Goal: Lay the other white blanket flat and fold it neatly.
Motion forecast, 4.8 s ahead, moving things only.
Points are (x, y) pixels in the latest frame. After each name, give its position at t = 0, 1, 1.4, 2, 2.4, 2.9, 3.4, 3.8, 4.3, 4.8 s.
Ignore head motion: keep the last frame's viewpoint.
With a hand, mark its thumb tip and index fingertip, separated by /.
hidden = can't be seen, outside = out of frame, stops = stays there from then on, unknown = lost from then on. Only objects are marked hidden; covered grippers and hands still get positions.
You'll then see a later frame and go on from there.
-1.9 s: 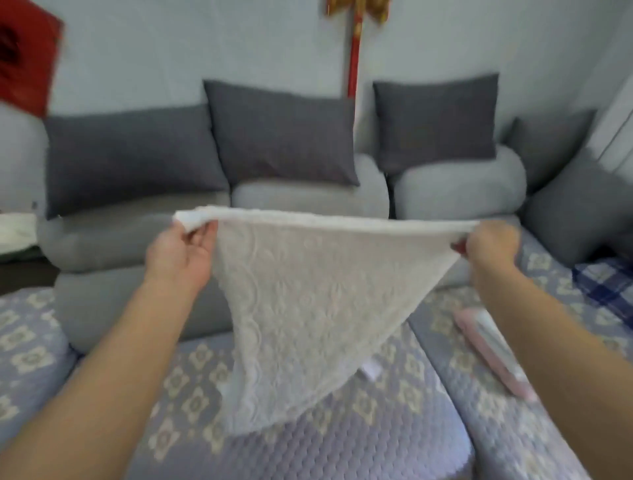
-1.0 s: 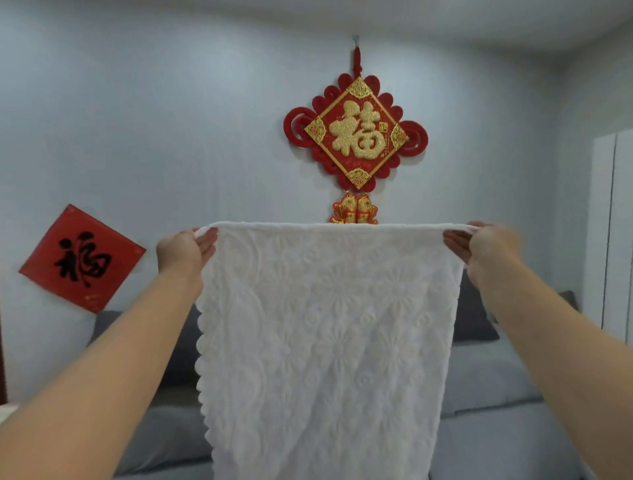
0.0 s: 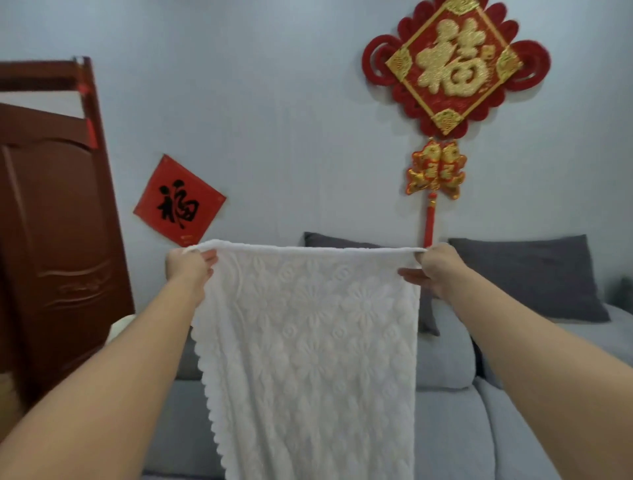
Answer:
white embossed floral blanket: (312, 366) outside outside outside outside outside outside outside outside outside
left hand: (200, 259)/(212, 249) outside outside outside outside outside outside outside outside outside
right hand: (418, 258)/(417, 254) (489, 430)/(483, 429) outside outside outside outside outside outside outside outside

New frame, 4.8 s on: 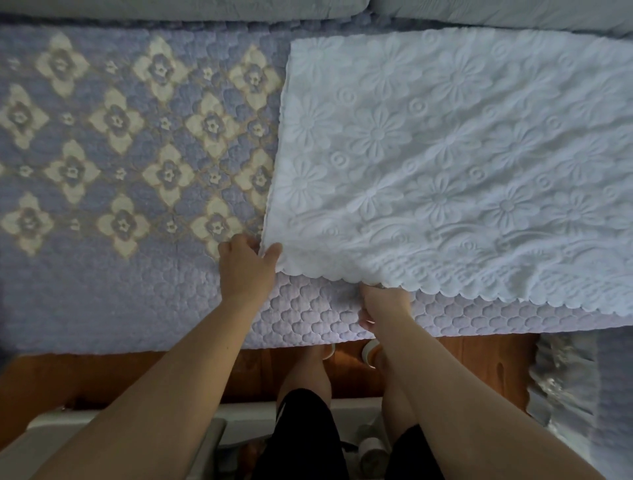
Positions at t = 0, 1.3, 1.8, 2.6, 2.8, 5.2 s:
white embossed floral blanket: (470, 163) (361, 226) (363, 219) (355, 222) (352, 217) (559, 193)
left hand: (279, 243)/(258, 244) (223, 318)/(225, 314) (226, 324)/(229, 316) (224, 323)/(229, 323) (224, 322)/(229, 323) outside
right hand: (363, 290)/(365, 295) (207, 75)/(204, 69) (229, 90)/(222, 60) (229, 88)/(234, 57) (220, 74)/(214, 44) outside

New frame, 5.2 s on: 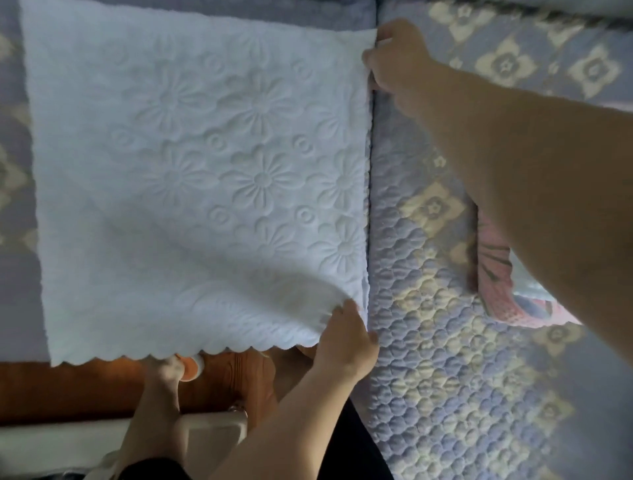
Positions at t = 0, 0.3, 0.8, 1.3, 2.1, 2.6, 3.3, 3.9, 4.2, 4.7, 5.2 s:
white embossed floral blanket: (203, 183) (214, 186) (209, 184) (214, 188) (189, 228) hidden hidden (144, 307) (56, 254) (150, 207) (124, 192)
left hand: (374, 326)/(358, 307) (172, 322)/(168, 315) (86, 327)/(78, 335) (76, 367)/(68, 337) outside unknown
right hand: (371, 56)/(370, 44) (362, 252)/(367, 243) (347, 320)/(352, 323) (343, 325)/(352, 321) (364, 349)/(358, 343) unknown

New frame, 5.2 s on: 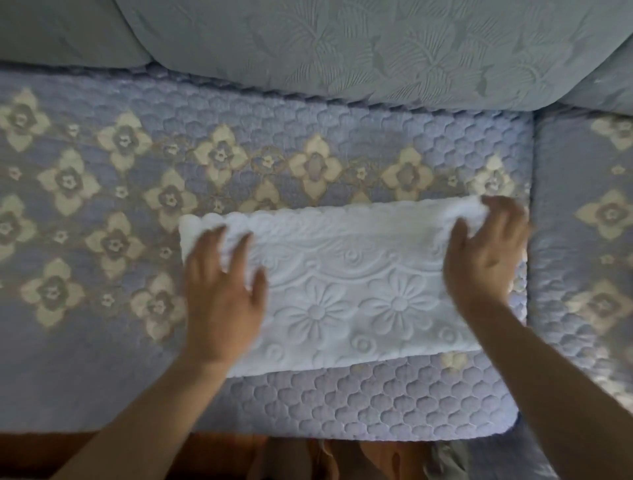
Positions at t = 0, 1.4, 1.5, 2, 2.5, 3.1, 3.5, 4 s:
white embossed floral blanket: (346, 287) (426, 275) (433, 274) (421, 261) (437, 286) hidden outside outside
left hand: (260, 264)/(243, 232) (468, 306)/(448, 232) (423, 288)/(417, 236) (433, 310)/(433, 269) (405, 309)/(381, 297) unknown
right hand: (465, 221)/(487, 202) (457, 247)/(449, 237) (487, 245)/(479, 222) (456, 256)/(476, 222) (504, 286)/(485, 284) unknown

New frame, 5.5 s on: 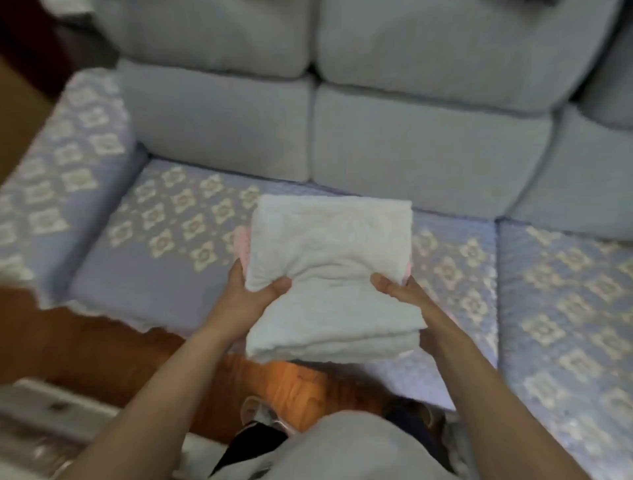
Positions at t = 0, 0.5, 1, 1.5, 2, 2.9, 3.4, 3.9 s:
white embossed floral blanket: (334, 272) (61, 205) outside outside (55, 75) (17, 47) stops
folded pale blue-white blanket: (334, 352) (82, 284) outside outside (38, 109) (28, 97) stops
folded pink blanket: (242, 247) (107, 298) outside outside (60, 129) (23, 85) stops
left hand: (292, 277)/(261, 249) outside outside outside (20, 67)/(17, 60) (54, 70)/(50, 42) (51, 60)/(54, 47) (46, 52)/(53, 43)
right hand: (371, 277)/(370, 262) (91, 201)/(102, 196) outside outside (65, 76)/(91, 92) (71, 31)/(87, 22) (61, 62)/(82, 53) (39, 49)/(60, 38)

